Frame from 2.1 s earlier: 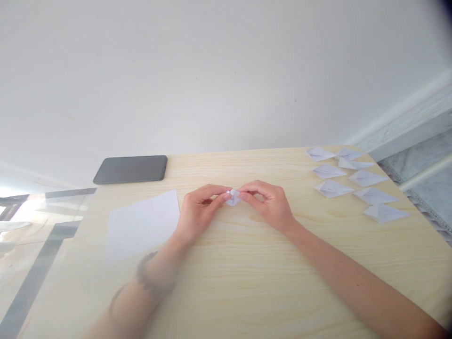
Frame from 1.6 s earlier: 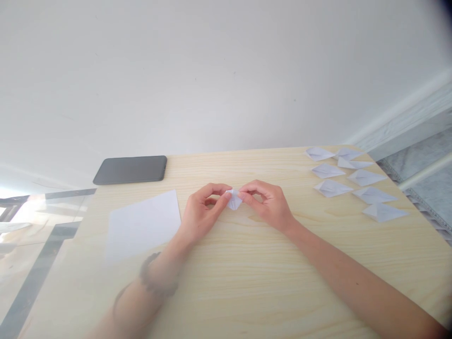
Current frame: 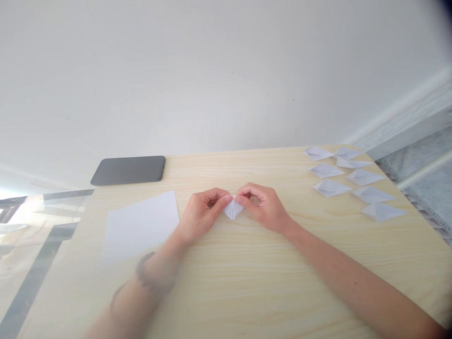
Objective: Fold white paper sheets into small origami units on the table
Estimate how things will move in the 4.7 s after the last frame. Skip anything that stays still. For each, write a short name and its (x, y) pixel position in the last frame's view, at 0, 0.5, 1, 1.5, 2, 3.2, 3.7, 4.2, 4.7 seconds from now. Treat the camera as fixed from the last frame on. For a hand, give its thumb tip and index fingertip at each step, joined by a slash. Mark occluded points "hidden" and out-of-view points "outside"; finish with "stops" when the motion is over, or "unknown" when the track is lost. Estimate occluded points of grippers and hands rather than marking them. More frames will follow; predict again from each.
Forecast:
white origami paper boat: (233, 208) (234, 202) (235, 199) (236, 200) (234, 211) (235, 204) (233, 184) (232, 192) (233, 190)
left hand: (232, 198)/(234, 204) (237, 205)/(236, 208) (239, 211)/(236, 208) (238, 207)/(237, 202) (231, 202)/(235, 208) (232, 196)/(233, 198) (213, 182)/(217, 186) (233, 206)/(231, 194) (224, 199)/(222, 198)
right hand: (237, 200)/(238, 203) (240, 197)/(239, 202) (243, 191)/(243, 195) (242, 194)/(241, 197) (239, 201)/(239, 205) (241, 198)/(243, 201) (255, 182)/(251, 182) (252, 186)/(247, 186) (250, 192)/(242, 182)

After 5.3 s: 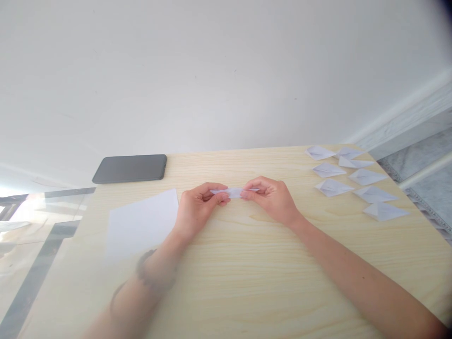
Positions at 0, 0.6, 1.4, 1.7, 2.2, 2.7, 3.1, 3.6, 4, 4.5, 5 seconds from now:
left hand: (227, 194)/(225, 189) (233, 204)/(240, 200) (232, 204)/(236, 202) (231, 203)/(234, 202) (232, 204)/(233, 202) (226, 202)/(228, 201) (222, 200)/(225, 197) (227, 203)/(232, 201) (227, 204)/(232, 197) (230, 203)/(233, 201) (234, 204)/(230, 193)
right hand: (244, 195)/(245, 193) (246, 192)/(243, 191) (241, 203)/(235, 201) (241, 203)/(234, 201) (241, 204)/(236, 202) (247, 199)/(241, 199) (252, 193)/(247, 193) (247, 200)/(240, 200) (249, 197)/(239, 197) (244, 201)/(240, 198) (243, 204)/(239, 195)

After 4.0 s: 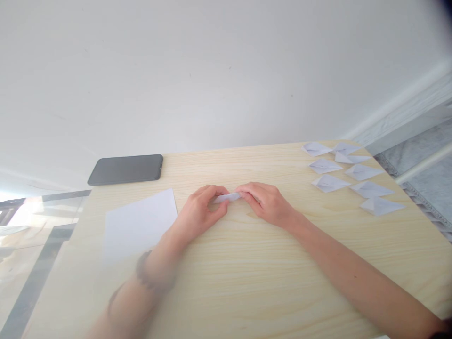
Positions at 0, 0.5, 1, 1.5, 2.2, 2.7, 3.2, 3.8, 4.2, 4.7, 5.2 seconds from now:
left hand: (224, 203)/(229, 196) (227, 201)/(229, 199) (230, 202)/(227, 191) (228, 202)/(231, 199) (230, 199)/(226, 201) (229, 201)/(229, 203) (233, 208)/(233, 208) (228, 204)/(233, 206) (228, 200)/(227, 194) (227, 200)/(225, 197) (223, 194)/(223, 190)
right hand: (245, 196)/(236, 195) (240, 199)/(236, 196) (239, 202)/(235, 193) (239, 202)/(234, 201) (241, 199)/(240, 199) (242, 197)/(243, 195) (244, 195)/(253, 205) (244, 196)/(256, 203) (246, 194)/(252, 204) (245, 196)/(243, 188) (242, 193)/(240, 196)

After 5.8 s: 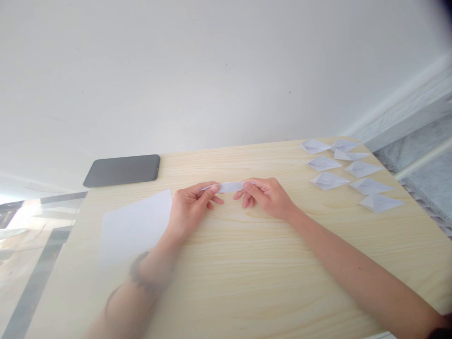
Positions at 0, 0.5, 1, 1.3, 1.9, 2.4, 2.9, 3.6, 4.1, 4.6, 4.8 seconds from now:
left hand: (219, 188)/(220, 188) (224, 195)/(225, 189) (223, 191)/(224, 188) (222, 191)/(223, 186) (224, 197)/(223, 189) (224, 198)/(223, 197) (224, 196)/(222, 193) (219, 191)/(223, 188) (221, 194)/(221, 183) (221, 199)/(224, 196) (222, 197)/(222, 196)
right hand: (245, 185)/(237, 196) (245, 187)/(237, 185) (246, 187)/(241, 190) (243, 190)/(238, 182) (240, 196)/(234, 189) (236, 198)/(235, 197) (239, 197)/(237, 196) (246, 188)/(235, 182) (246, 188)/(237, 185) (244, 195)/(236, 193) (242, 194)/(239, 194)

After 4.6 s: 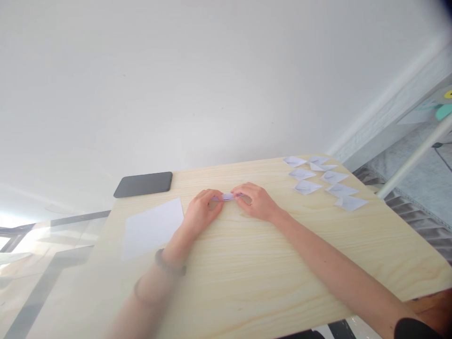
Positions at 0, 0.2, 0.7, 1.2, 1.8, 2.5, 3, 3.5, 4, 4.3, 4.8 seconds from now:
white origami paper boat: (227, 197) (227, 198) (229, 196) (231, 200) (231, 202) (229, 198) (229, 192) (229, 196) (228, 196) (229, 193) (285, 211)
left hand: (220, 202)/(223, 201) (221, 201)/(221, 200) (219, 204)/(223, 203) (224, 205)/(226, 200) (227, 208)/(227, 202) (227, 203)/(224, 198) (215, 196)/(219, 196) (218, 197)/(220, 193) (219, 199)/(219, 193) (218, 199)/(216, 192) (236, 213)/(236, 199)
right hand: (238, 199)/(233, 198) (237, 197)/(235, 199) (239, 198)/(232, 195) (235, 204)/(232, 200) (233, 207)/(229, 201) (238, 204)/(235, 197) (243, 194)/(235, 190) (241, 193)/(238, 194) (243, 190)/(239, 192) (245, 187)/(240, 188) (305, 208)/(298, 204)

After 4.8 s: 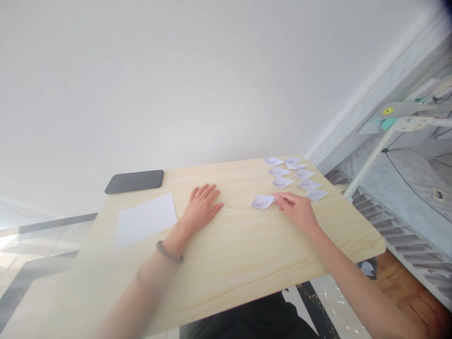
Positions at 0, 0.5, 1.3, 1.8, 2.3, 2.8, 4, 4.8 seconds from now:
white origami paper boat: (263, 202) (284, 192) stops
white paper sheet: (145, 219) (145, 219) (153, 212) (195, 203) (206, 197) (202, 177) (212, 194) (212, 201)
left hand: (222, 205)/(222, 193) (222, 204)/(222, 193) (183, 209)/(174, 193) (203, 208)/(200, 193) (209, 202)/(210, 189) (196, 189)/(190, 177) (201, 194)/(203, 190) (193, 185)/(204, 190)
right hand: (278, 198)/(273, 196) (303, 188)/(300, 181) (220, 191)/(215, 189) (219, 193)/(215, 188) (219, 190)/(220, 193) (221, 193)/(224, 193) (220, 194)/(214, 196) (228, 194)/(214, 196)

